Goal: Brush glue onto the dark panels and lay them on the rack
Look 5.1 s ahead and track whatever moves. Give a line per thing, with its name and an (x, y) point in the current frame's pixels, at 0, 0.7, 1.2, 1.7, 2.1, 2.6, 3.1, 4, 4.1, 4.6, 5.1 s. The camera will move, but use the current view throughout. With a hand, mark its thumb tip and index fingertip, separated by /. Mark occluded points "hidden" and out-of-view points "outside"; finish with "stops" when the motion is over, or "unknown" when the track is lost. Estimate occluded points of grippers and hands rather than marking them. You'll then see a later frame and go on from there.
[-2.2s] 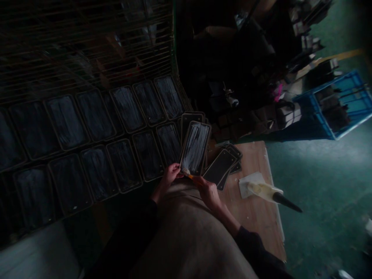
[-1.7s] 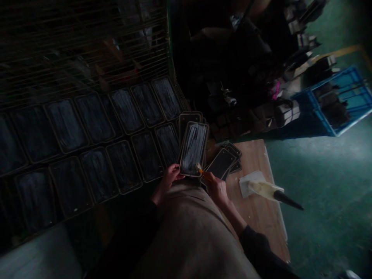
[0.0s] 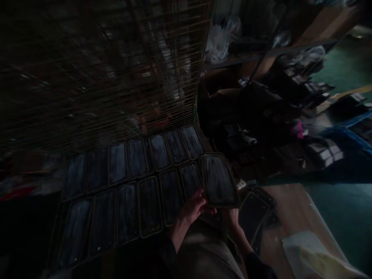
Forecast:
orange-handled glue brush: (240, 187) (233, 187) (232, 188) (237, 186) (231, 184) (228, 178) (221, 221) (221, 182) (218, 194) (213, 206) (213, 203)
dark rectangular panel: (219, 181) (159, 146) (156, 151) stops
left hand: (209, 200)/(211, 189) (153, 161)/(154, 157) (154, 165)/(151, 165) unknown
right hand: (222, 201)/(221, 201) (216, 197)/(222, 189) (216, 196)/(221, 188) (228, 199)/(224, 189) (235, 198)/(230, 190) (230, 187)/(226, 182) (226, 231)/(221, 227) (222, 189)/(219, 186) (221, 201)/(216, 198) (217, 200)/(214, 205) (219, 196)/(218, 199)

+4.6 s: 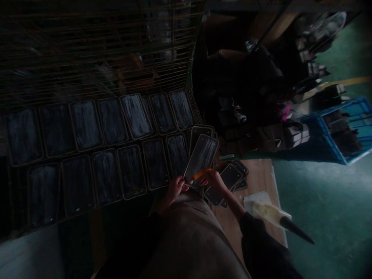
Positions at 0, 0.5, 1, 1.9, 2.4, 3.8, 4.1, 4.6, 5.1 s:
orange-handled glue brush: (198, 175) (199, 173) (213, 138) (200, 173) (215, 176) (235, 157) (221, 157) (220, 157) (230, 165)
dark rectangular panel: (201, 161) (202, 161) (200, 163) (201, 161) (201, 161) (200, 163) (187, 129) (161, 112) (161, 112)
left hand: (187, 179)/(184, 181) (187, 179)/(185, 180) (188, 179)/(184, 179) (188, 179)/(186, 180) (189, 179)/(186, 179) (190, 173)/(190, 166) (175, 133)/(174, 126) (159, 128)/(156, 127) (169, 138)/(168, 139)
right hand: (203, 170)/(200, 175) (206, 167)/(204, 170) (218, 142)/(215, 139) (203, 179)/(199, 176) (220, 177)/(216, 177) (226, 166)/(224, 158) (211, 169)/(210, 160) (210, 167)/(210, 159) (222, 176)/(220, 167)

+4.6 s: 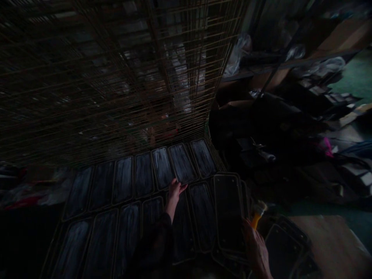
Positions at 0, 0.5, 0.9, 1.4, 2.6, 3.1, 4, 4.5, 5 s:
orange-handled glue brush: (256, 218) (275, 234) outside outside outside (329, 275) (246, 252) (236, 190) (234, 251)
dark rectangular panel: (229, 212) (229, 212) (229, 212) hidden (235, 214) (236, 218) (231, 215) (230, 214) (229, 211)
left hand: (182, 182)/(178, 179) (191, 192)/(191, 192) (225, 244)/(216, 238) unknown
right hand: (247, 235)/(243, 221) (268, 255)/(261, 238) outside outside outside outside (253, 260)/(246, 254) (239, 195)/(235, 190) (239, 247)/(232, 240)

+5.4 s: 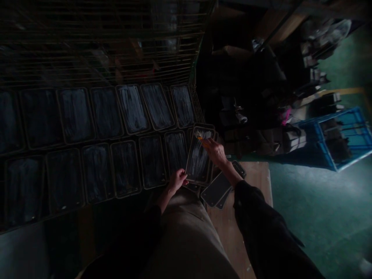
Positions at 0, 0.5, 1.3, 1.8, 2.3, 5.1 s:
orange-handled glue brush: (201, 139) (205, 179) (209, 181) (216, 142) (219, 167) hidden
right hand: (204, 145)/(200, 142) (213, 181)/(208, 179) (218, 184)/(213, 182) (217, 149)/(213, 144) (221, 170)/(217, 168) unknown

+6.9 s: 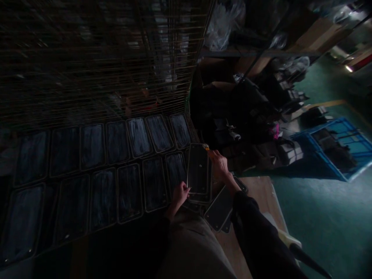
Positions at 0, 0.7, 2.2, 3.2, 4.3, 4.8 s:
orange-handled glue brush: (209, 151) (205, 157) (200, 171) (198, 193) (205, 169) (206, 193)
right hand: (210, 155)/(207, 151) (208, 163)/(205, 161) (204, 173)/(199, 171) (203, 192)/(198, 191) (210, 173)/(207, 170) (212, 192)/(208, 191)

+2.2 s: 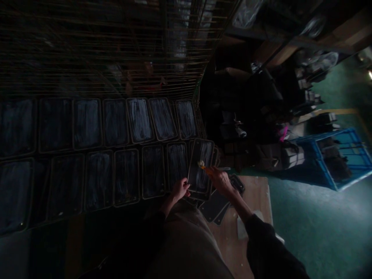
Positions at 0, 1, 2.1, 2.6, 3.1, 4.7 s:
orange-handled glue brush: (205, 167) (200, 190) (211, 166) (208, 191) (217, 171) (227, 172)
dark rectangular panel: (201, 166) (201, 166) (201, 166) (202, 166) (203, 167) (217, 173)
left hand: (193, 183)/(189, 184) (190, 185)/(189, 186) (191, 187)/(190, 188) (191, 187)/(190, 187) (195, 187)/(191, 185) (205, 188)/(205, 180)
right hand: (209, 170)/(204, 167) (206, 190)/(201, 188) (217, 171)/(213, 168) (215, 191)/(211, 189) (221, 177)/(217, 175) (213, 188)/(211, 181)

